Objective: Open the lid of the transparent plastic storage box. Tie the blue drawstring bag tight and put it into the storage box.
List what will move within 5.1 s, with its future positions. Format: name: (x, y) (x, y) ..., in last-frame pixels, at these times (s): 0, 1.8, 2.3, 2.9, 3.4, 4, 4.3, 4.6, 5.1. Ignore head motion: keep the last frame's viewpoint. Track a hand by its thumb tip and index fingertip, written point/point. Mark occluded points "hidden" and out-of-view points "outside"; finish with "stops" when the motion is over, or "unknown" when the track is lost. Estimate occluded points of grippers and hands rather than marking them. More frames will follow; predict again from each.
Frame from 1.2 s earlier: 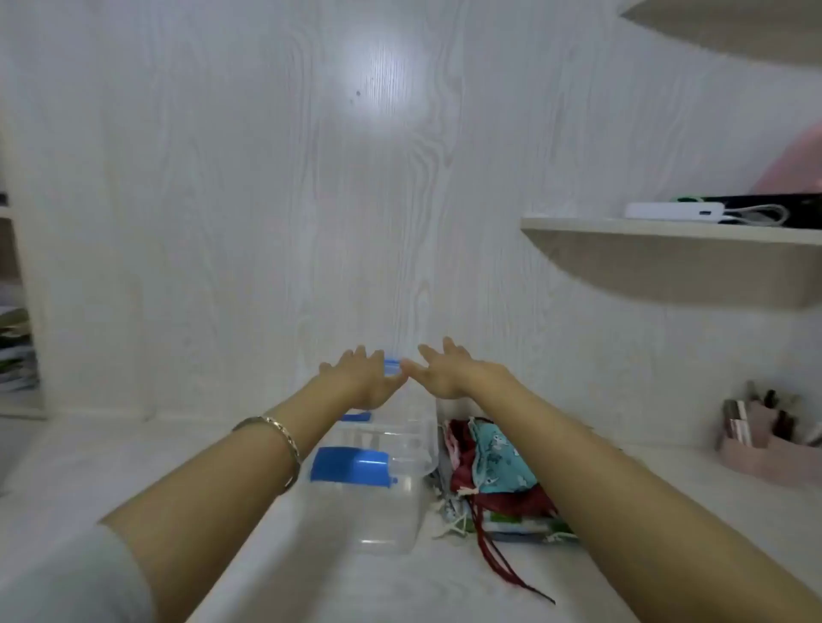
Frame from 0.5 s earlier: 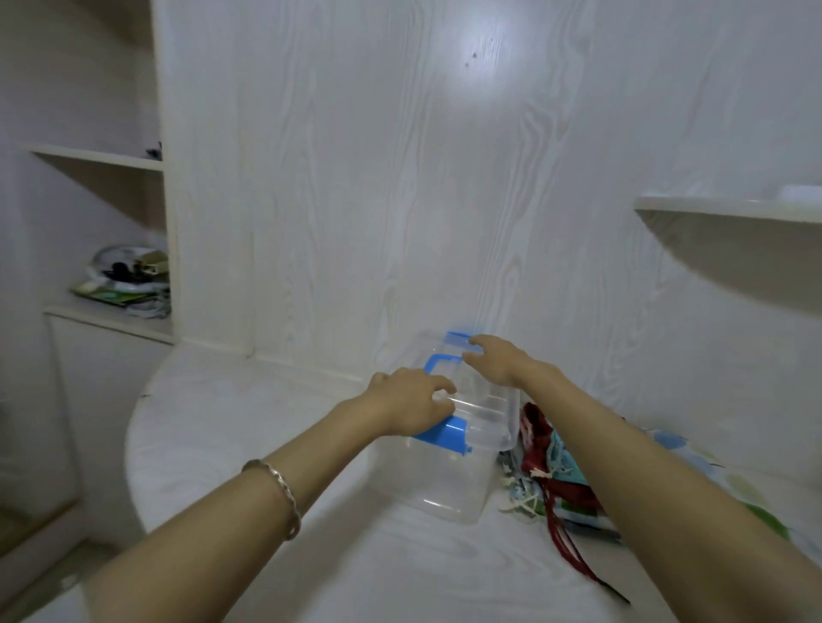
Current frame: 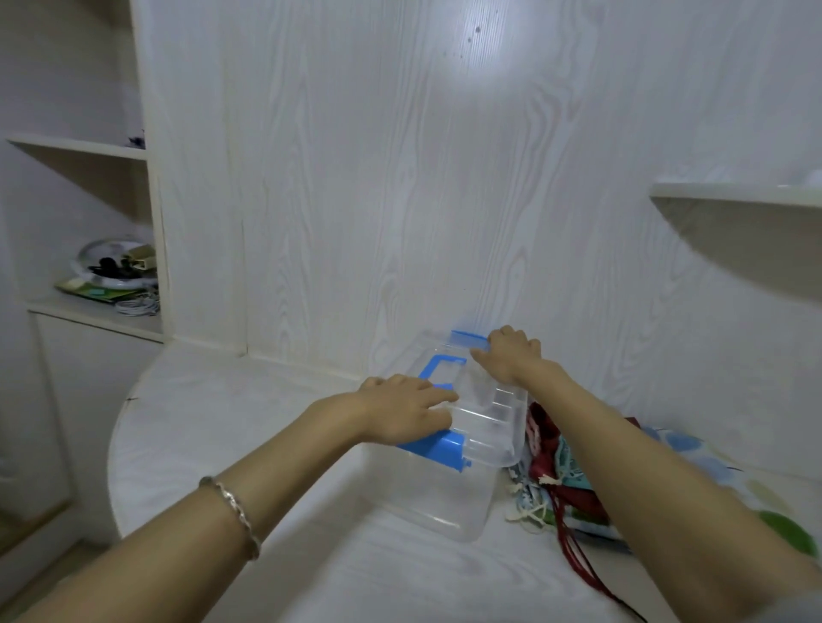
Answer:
clear plastic lid with blue handle: (456, 392) hidden (331, 436) stops
blue drawstring bag: (570, 465) (570, 465) (570, 465) (570, 465) (591, 439) (621, 471) (629, 475) (636, 475) (644, 532)
right hand: (476, 349)/(494, 343) (525, 346)/(528, 350) (539, 361)/(538, 366) (623, 443)/(617, 437) (604, 482)/(587, 455) (695, 443)/(658, 449) (709, 446)/(663, 440) (755, 442)/(743, 442) (705, 456)/(683, 453)

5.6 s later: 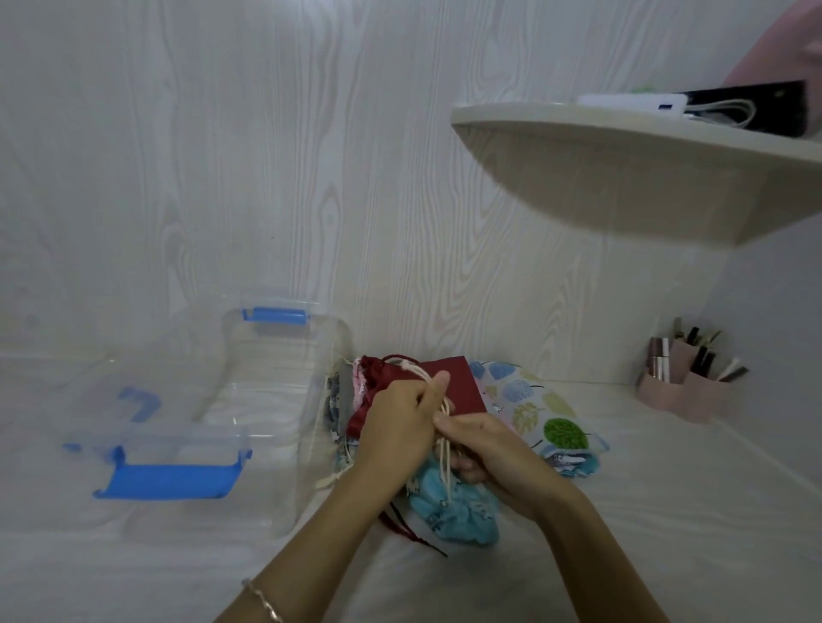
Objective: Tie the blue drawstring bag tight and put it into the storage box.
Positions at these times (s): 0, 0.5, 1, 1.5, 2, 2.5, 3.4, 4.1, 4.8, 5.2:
blue drawstring bag: (456, 506) (463, 472) (463, 484) (457, 478) (450, 478) (446, 439) (448, 490) (450, 467) (453, 489) (449, 485)
left hand: (448, 368)/(445, 414) (408, 379)/(421, 411) (458, 416)/(464, 428) (440, 406)/(452, 429) (438, 391)/(436, 413) (401, 372)/(418, 394) (443, 409)/(442, 409) (400, 384)/(400, 413) (463, 447)/(457, 454) (440, 424)/(447, 435)
right hand: (428, 417)/(438, 454) (469, 387)/(449, 394) (450, 399)/(458, 405) (453, 428)/(439, 432) (461, 388)/(436, 389) (490, 374)/(466, 372) (435, 419)/(443, 459) (462, 401)/(449, 414) (451, 413)/(438, 406) (439, 445)/(440, 422)

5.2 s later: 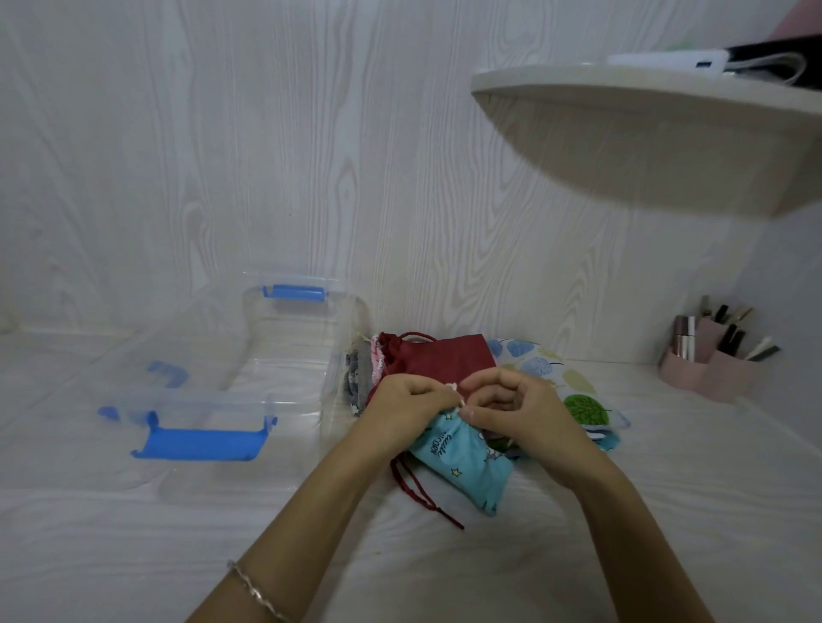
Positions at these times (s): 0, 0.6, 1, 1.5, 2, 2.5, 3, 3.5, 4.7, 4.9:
blue drawstring bag: (466, 459) (468, 453) (469, 466) (469, 453) (465, 443) (464, 437) (468, 445) (470, 447) (463, 471) (460, 469)
left hand: (459, 397)/(467, 408) (459, 389)/(464, 402) (463, 401)/(458, 420) (468, 396)/(467, 403) (456, 380)/(457, 395) (448, 377)/(456, 382) (453, 381)/(462, 388) (459, 384)/(466, 387) (469, 396)/(487, 380) (464, 399)/(456, 362)
right hand: (459, 417)/(459, 395) (466, 400)/(454, 377) (463, 407)/(449, 406) (467, 405)/(444, 405) (459, 391)/(461, 388) (478, 384)/(476, 389) (467, 381)/(473, 432) (468, 386)/(471, 424) (453, 419)/(469, 434) (446, 420)/(440, 421)

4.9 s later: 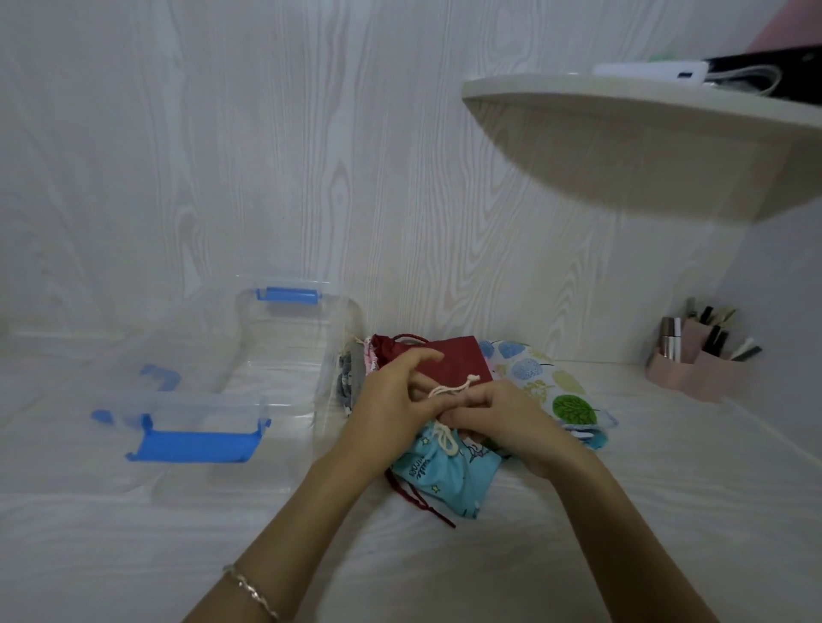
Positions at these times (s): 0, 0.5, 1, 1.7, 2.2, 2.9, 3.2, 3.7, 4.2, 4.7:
blue drawstring bag: (452, 469) (452, 471) (450, 473) (453, 469) (456, 468) (455, 464) (456, 467) (457, 468) (452, 466) (456, 435)
left hand: (456, 401)/(448, 364) (461, 402)/(468, 372) (456, 403)/(437, 420) (459, 412)/(448, 424) (447, 399)/(450, 413) (443, 402)/(445, 431) (452, 408)/(459, 429) (445, 415)/(450, 399) (422, 391)/(440, 393) (433, 361)/(426, 359)
right hand: (438, 421)/(432, 422) (444, 420)/(449, 436) (441, 433)/(439, 427) (449, 413)/(446, 428) (453, 415)/(438, 430) (450, 410)/(447, 408) (454, 411)/(449, 412) (476, 428)/(473, 439) (469, 439)/(467, 447) (449, 413)/(446, 394)

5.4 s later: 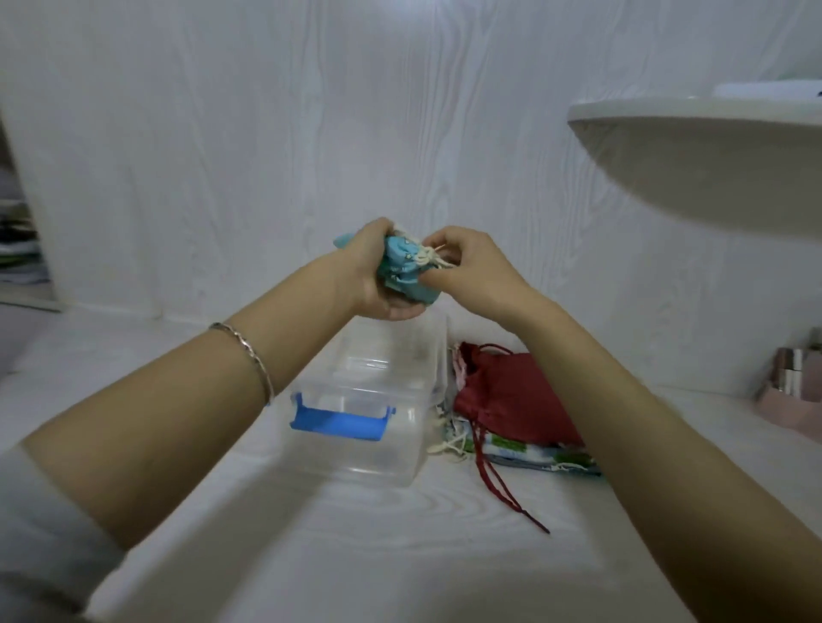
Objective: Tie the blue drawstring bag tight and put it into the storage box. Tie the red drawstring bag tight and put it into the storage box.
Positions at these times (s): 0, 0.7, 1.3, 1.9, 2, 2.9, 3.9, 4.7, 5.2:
blue drawstring bag: (401, 266) (329, 386) (340, 442) (401, 464) stops
red satin drawstring bag: (516, 397) (516, 397) (516, 397) (516, 397) (516, 397) (555, 391) (584, 450) (586, 468) (571, 468)
left hand: (402, 239)/(430, 262) (362, 347)/(359, 343) (364, 423)/(350, 425) (517, 345)/(517, 339) (516, 390)/(515, 384) (524, 374)/(530, 366) (505, 448)/(501, 440) (492, 378)/(509, 401) (496, 336)/(516, 372)
right hand: (424, 279)/(418, 257) (382, 388)/(381, 380) (396, 394)/(399, 385) (538, 333)/(519, 341) (553, 382)/(524, 387) (514, 409)/(531, 427) (657, 459)/(667, 474) (649, 447)/(685, 486) (646, 466)/(680, 487)

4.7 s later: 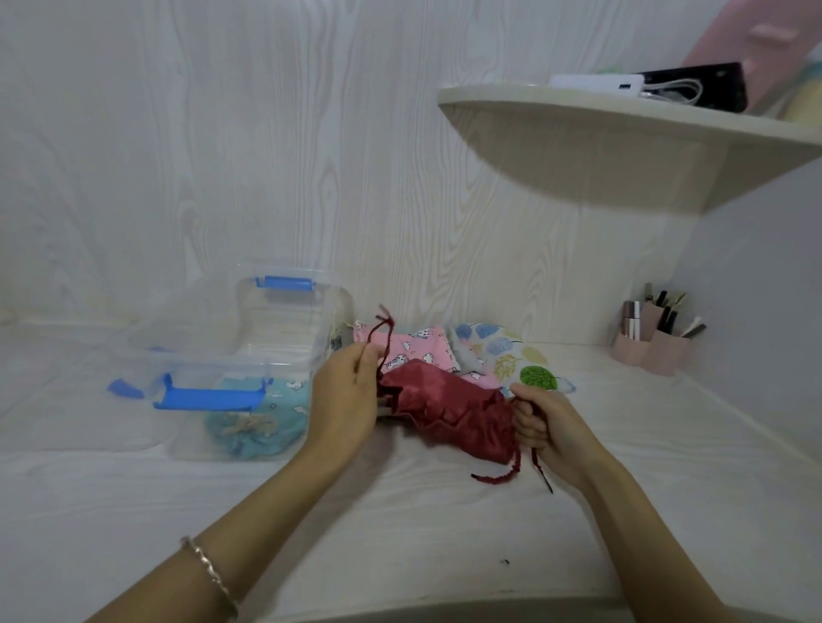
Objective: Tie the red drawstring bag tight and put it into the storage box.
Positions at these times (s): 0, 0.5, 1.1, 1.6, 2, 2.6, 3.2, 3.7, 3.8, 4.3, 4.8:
red satin drawstring bag: (452, 410) (437, 411) (387, 445) (397, 458) (411, 479) (416, 484) (416, 467) (420, 455) (420, 441) (428, 453) (413, 475)
left hand: (369, 341)/(388, 361) (358, 298)/(378, 330) (324, 262)/(346, 293) (384, 340)/(412, 318) (450, 350)/(461, 344) (463, 407)/(459, 440) (441, 389)/(426, 418) (432, 381)/(427, 419) (411, 372)/(414, 407) (405, 384)/(401, 408) (449, 368)/(451, 377)
right hand: (509, 388)/(533, 415) (513, 406)/(534, 418) (506, 371)/(532, 389) (443, 377)/(423, 376) (430, 420)/(399, 419) (455, 388)/(446, 407) (461, 416)/(443, 430) (468, 368)/(439, 372) (498, 357)/(467, 368) (488, 383)/(475, 415) (417, 453)/(432, 478)

